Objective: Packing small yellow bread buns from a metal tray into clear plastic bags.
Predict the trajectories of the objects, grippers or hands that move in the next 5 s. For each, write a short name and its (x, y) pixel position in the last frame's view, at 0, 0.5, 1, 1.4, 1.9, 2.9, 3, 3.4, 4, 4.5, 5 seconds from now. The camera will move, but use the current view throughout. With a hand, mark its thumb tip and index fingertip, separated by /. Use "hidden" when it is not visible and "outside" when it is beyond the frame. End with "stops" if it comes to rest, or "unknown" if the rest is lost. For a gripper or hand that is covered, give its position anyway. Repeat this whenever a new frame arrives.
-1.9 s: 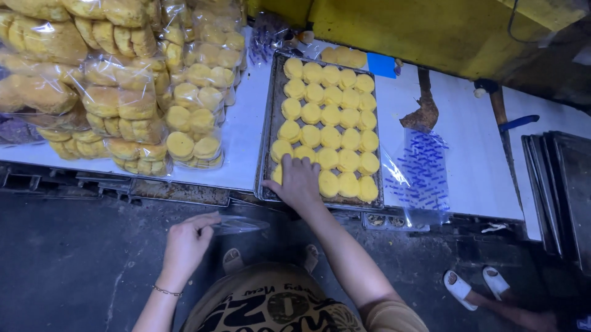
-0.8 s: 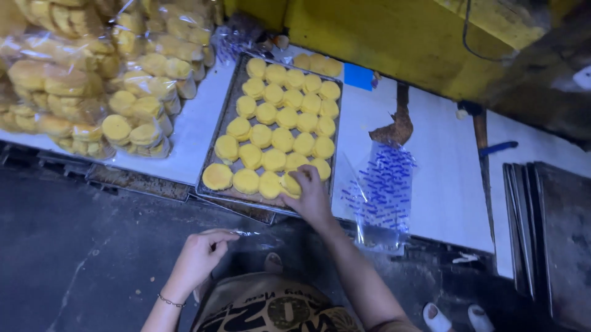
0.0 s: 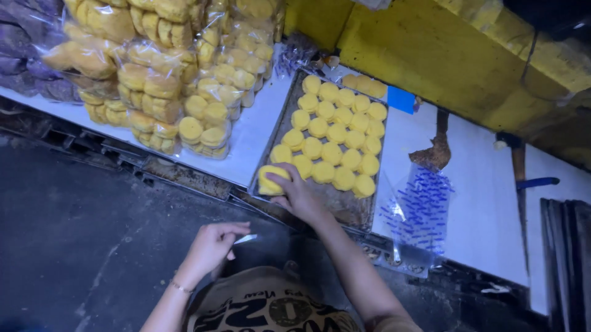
clear plastic bag: (253, 245) (255, 202) (233, 223) (255, 190) (276, 182) (260, 38) (267, 23) (272, 9) hidden hidden hidden
clear plastic bag: hidden hidden hidden hidden hidden hidden hidden hidden (397, 219) (418, 227) (419, 237)
stack of small yellow buns: (272, 180) (261, 187) (233, 221) (251, 192) (273, 185) (262, 52) (266, 37) (272, 16) hidden hidden hidden
handful of small yellow buns: (287, 148) (287, 148) (287, 148) (285, 157) (288, 118) (249, 5) outside outside hidden hidden hidden
left hand: (233, 235)/(250, 234) (248, 188)/(269, 169) (212, 221)/(237, 192) (235, 204)/(251, 167) (253, 181)/(263, 146) (246, 11)/(245, 20) outside/(252, 3) outside (337, 102)/(350, 79) (413, 211)/(403, 196) (419, 233)/(420, 238)
right hand: (274, 196)/(277, 173) (266, 197)/(254, 184) (243, 215)/(236, 202) (268, 148)/(290, 130) (275, 147)/(291, 91) (270, 19)/(269, 23) outside (309, 25)/(310, 23) (416, 225)/(418, 215) (446, 219)/(436, 223) (406, 244)/(441, 234)

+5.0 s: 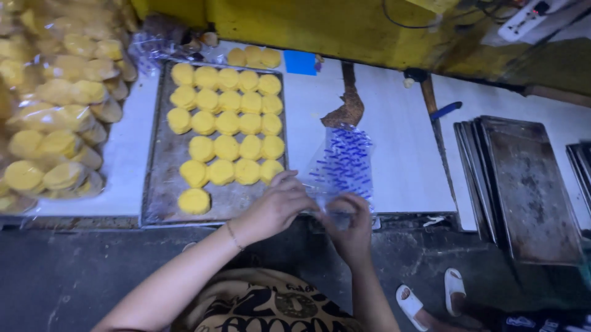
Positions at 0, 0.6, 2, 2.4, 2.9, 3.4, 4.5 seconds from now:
clear plastic bag: (321, 207) (128, 248) (199, 278) (178, 271) (137, 254) hidden (163, 207)
stack of small yellow buns: (272, 172) (272, 172) (262, 153) (281, 148) (246, 165) (173, 194) (155, 204)
left hand: (313, 206)/(318, 210) (99, 245)/(116, 228) (170, 267)/(186, 256) (155, 255)/(174, 244) (117, 236)/(141, 229) (114, 234)/(139, 227) (134, 212)/(153, 184)
right hand: (317, 217)/(346, 196) (191, 227)/(136, 226) (256, 164)/(262, 138) (274, 152)/(290, 137) (241, 178)/(245, 152) (166, 210)/(173, 181) (184, 155)/(205, 139)

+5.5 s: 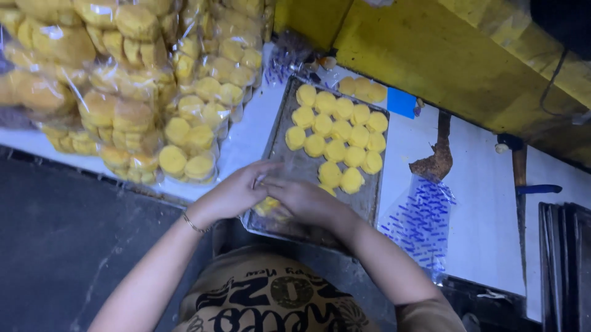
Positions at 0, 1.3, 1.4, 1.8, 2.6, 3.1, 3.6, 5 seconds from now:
clear plastic bag: hidden hidden (415, 236) (406, 240) (358, 230) (264, 210) (264, 213) (304, 250)
stack of small yellow buns: hidden (349, 177) (349, 177) (349, 177) (349, 177) (349, 177) (349, 180) (323, 177)
right hand: (272, 210)/(264, 194) (374, 222)/(373, 219) (395, 225)/(401, 228) (427, 217)/(428, 221) (380, 225)/(378, 221) (308, 221)/(308, 200) (329, 185)/(345, 171) (318, 204)/(338, 165)

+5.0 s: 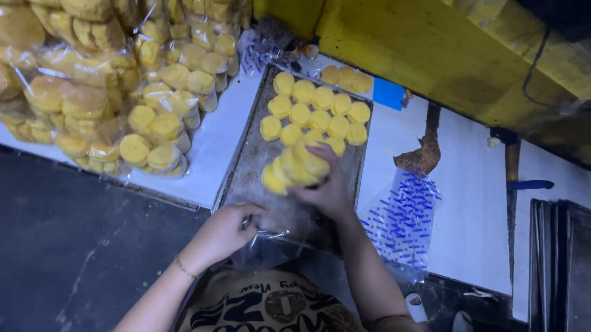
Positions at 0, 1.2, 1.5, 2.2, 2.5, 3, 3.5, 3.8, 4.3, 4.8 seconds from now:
clear plastic bag: (275, 243) (264, 187) (252, 191) (222, 47) outside (198, 8) stops
clear plastic bag: hidden hidden hidden (168, 235) (134, 209) (244, 194) (247, 225) (255, 234) (249, 228) (234, 212)
stack of small yellow buns: (294, 168) (257, 187) (256, 189) (226, 60) (198, 17) (195, 22) stops
handful of small yellow buns: (280, 131) (277, 128) (251, 157) (214, 33) outside outside stops
stack of small yellow buns: hidden hidden hidden hidden hidden (356, 135) (356, 135) (356, 135) (356, 132) (343, 125)
left hand: (255, 225)/(267, 213) (236, 197)/(258, 161) (229, 188)/(246, 144) (179, 208)/(168, 208) (150, 177)/(139, 184) (238, 172)/(247, 171) (228, 203)/(239, 196) (235, 215)/(246, 206) (226, 208)/(239, 203) (211, 195)/(231, 193)
right hand: (286, 196)/(306, 155) (285, 140)/(266, 115) (260, 177)/(262, 142) (222, 17)/(226, 24) (192, 4)/outside (260, 166)/(254, 169) (293, 142)/(315, 131) (306, 167)/(305, 148) (350, 136)/(357, 126) (331, 132)/(350, 111)

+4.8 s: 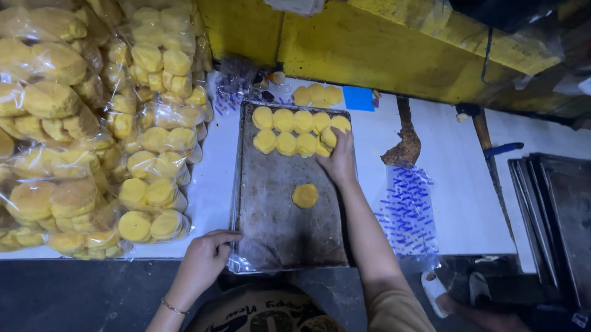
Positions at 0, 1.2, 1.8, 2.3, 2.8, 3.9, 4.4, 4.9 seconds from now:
clear plastic bag: (251, 255) (285, 224) (285, 207) (272, 208) (248, 172) hidden hidden hidden
clear plastic bag: hidden hidden hidden hidden hidden (406, 223) (368, 212) (262, 223)
stack of small yellow buns: (328, 139) (283, 224) (282, 209) (264, 194) (249, 181) hidden hidden hidden
handful of small yellow buns: (275, 142) (275, 142) (282, 131) (267, 146) (250, 163) hidden hidden hidden
left hand: (225, 245)/(242, 237) (266, 230)/(272, 195) (263, 218)/(269, 182) (261, 199)/(272, 168) (226, 151)/(239, 147) (412, 210)/(409, 198) (365, 187)/(369, 181) (233, 204)/(242, 203)
right hand: (320, 150)/(332, 126) (286, 225)/(279, 218) (287, 146)/(270, 119) (271, 201)/(272, 197) (283, 190)/(277, 182) (430, 187)/(435, 193) (372, 176)/(373, 178) (293, 159)/(279, 154)

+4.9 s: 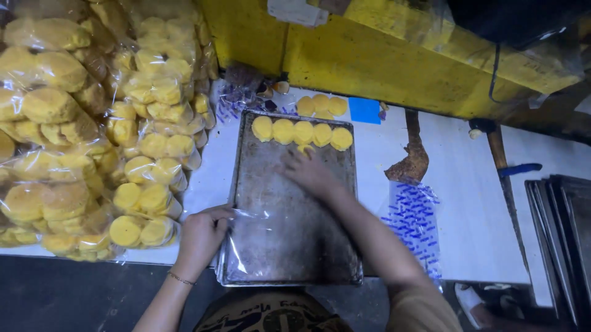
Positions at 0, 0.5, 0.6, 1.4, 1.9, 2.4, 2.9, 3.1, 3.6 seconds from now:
clear plastic bag: (254, 240) (254, 250) (263, 251) (296, 259) (267, 239) (247, 194) (270, 203) (271, 205) (269, 209)
small yellow bun: (304, 150) (294, 174) (294, 174) (294, 174) (275, 215) hidden hidden hidden hidden
stack of small yellow buns: (341, 138) (336, 136) (340, 132) (293, 129) (275, 200) (246, 192) (270, 203) (271, 208) (269, 213)
handful of small yellow buns: (273, 129) (273, 129) (273, 129) (273, 129) (273, 129) (273, 129) (258, 124) (271, 120) (265, 204)
left hand: (225, 219)/(236, 218) (230, 230)/(247, 227) (236, 233)/(253, 227) (265, 253)/(281, 239) (262, 216)/(275, 200) (280, 223)/(293, 205) (248, 207)/(259, 177) (253, 199)/(265, 168) (257, 187)/(271, 162)
right hand: (290, 175)/(277, 168) (332, 150)/(337, 131) (344, 142)/(343, 129) (302, 145)/(294, 124) (286, 222)/(276, 193) (272, 207)/(271, 206) (269, 149)/(245, 133) (268, 130)/(258, 101) (267, 210)/(262, 198)

